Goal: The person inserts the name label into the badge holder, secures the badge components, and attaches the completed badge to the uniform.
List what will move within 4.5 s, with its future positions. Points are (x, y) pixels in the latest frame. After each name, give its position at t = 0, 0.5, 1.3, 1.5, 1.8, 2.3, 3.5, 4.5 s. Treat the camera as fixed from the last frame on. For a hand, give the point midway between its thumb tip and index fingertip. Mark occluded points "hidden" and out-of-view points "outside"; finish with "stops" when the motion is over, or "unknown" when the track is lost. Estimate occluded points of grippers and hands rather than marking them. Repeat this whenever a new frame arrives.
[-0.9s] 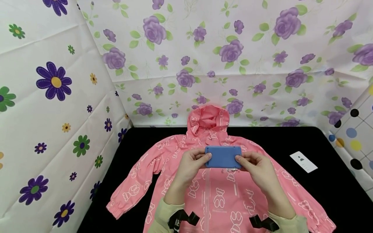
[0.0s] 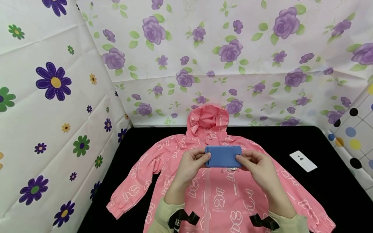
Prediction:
blue badge holder frame: (223, 157) (218, 154) (212, 151) (210, 150) (210, 149) (210, 150) (213, 151) (214, 152)
blue badge back plate: (224, 157) (230, 154) (246, 149) (248, 148) (246, 149) (236, 153) (226, 155) (227, 155)
left hand: (208, 152) (205, 149) (199, 146) (197, 146) (197, 146) (197, 146) (200, 147) (202, 147)
right hand: (234, 155) (239, 152) (255, 146) (257, 146) (255, 146) (244, 149) (234, 153) (236, 150)

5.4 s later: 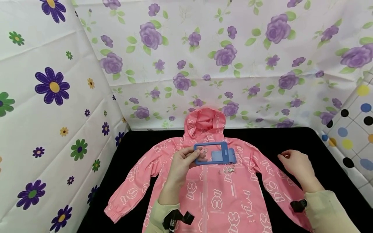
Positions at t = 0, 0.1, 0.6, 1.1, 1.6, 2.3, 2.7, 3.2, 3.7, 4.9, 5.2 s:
white ID name label: (295, 160) (295, 160) (294, 159) (289, 159) (290, 157) (291, 155) (289, 155) (282, 152) (256, 147) (235, 151) (236, 150)
right hand: (276, 155) (281, 155) (287, 158) (285, 161) (287, 161) (288, 160) (287, 159) (279, 149) (258, 143) (240, 150) (240, 149)

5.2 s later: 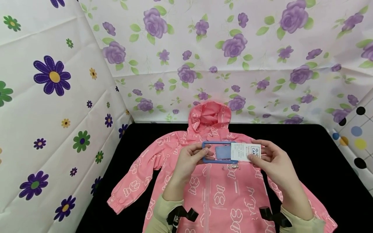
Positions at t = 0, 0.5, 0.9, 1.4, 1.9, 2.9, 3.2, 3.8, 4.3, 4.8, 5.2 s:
blue badge holder frame: (220, 152) (220, 153) (221, 154) (224, 155) (228, 157) (228, 157) (227, 157) (227, 157) (225, 155) (215, 149) (214, 149)
white ID name label: (246, 152) (244, 155) (241, 155) (234, 156) (228, 157) (226, 157) (227, 157) (226, 157) (223, 155) (214, 149) (212, 149)
left hand: (207, 147) (208, 148) (209, 148) (212, 150) (214, 153) (214, 153) (214, 153) (213, 154) (211, 152) (203, 147) (201, 146)
right hand: (247, 146) (245, 148) (242, 149) (236, 149) (231, 151) (231, 153) (232, 153) (231, 153) (232, 151) (238, 148) (242, 156)

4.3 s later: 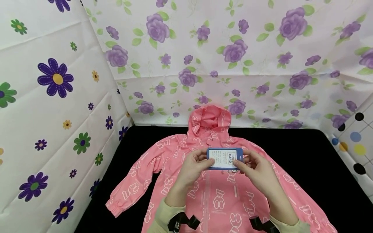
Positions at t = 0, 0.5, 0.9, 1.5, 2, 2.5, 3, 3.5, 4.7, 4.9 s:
blue badge holder frame: (225, 159) (215, 153) (214, 152) (213, 150) (215, 150) (215, 151) stops
blue badge back plate: (229, 156) (229, 156) (229, 156) (229, 156) (229, 158) (229, 157) (230, 157) (232, 155) (235, 154) (237, 152)
white ID name label: (223, 159) (214, 153) (212, 152) (211, 150) (212, 151) stops
left hand: (211, 156) (203, 150) stops
right hand: (232, 155) (237, 151) (241, 159) (234, 150) (233, 152) (233, 155) (235, 154) (237, 152) (239, 149) (242, 147)

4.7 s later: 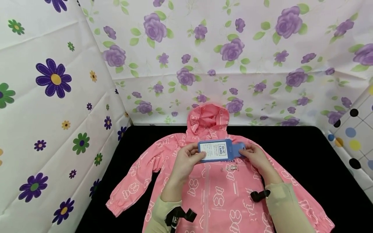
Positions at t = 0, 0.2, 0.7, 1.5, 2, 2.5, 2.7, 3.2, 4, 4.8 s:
blue badge back plate: (234, 151) (235, 149) (258, 135) (243, 148) (244, 149) (244, 149) (244, 149) (242, 149) (228, 153) (228, 153)
right hand: (237, 147) (240, 145) (263, 135) (252, 140) (252, 141) (253, 142) (252, 141) (251, 142) (241, 143) (240, 151)

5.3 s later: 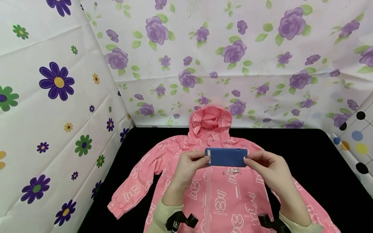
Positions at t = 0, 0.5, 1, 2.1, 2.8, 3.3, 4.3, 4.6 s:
blue badge holder frame: (224, 157) (226, 162) (227, 163) (226, 157) (225, 151) (227, 152) (222, 149) (220, 149)
blue badge back plate: (228, 157) (227, 162) (228, 163) (227, 157) (226, 151) (228, 151) (223, 148) (220, 149)
right hand: (242, 158) (241, 164) (240, 165) (238, 154) (239, 151) (240, 151) (237, 154) (234, 163)

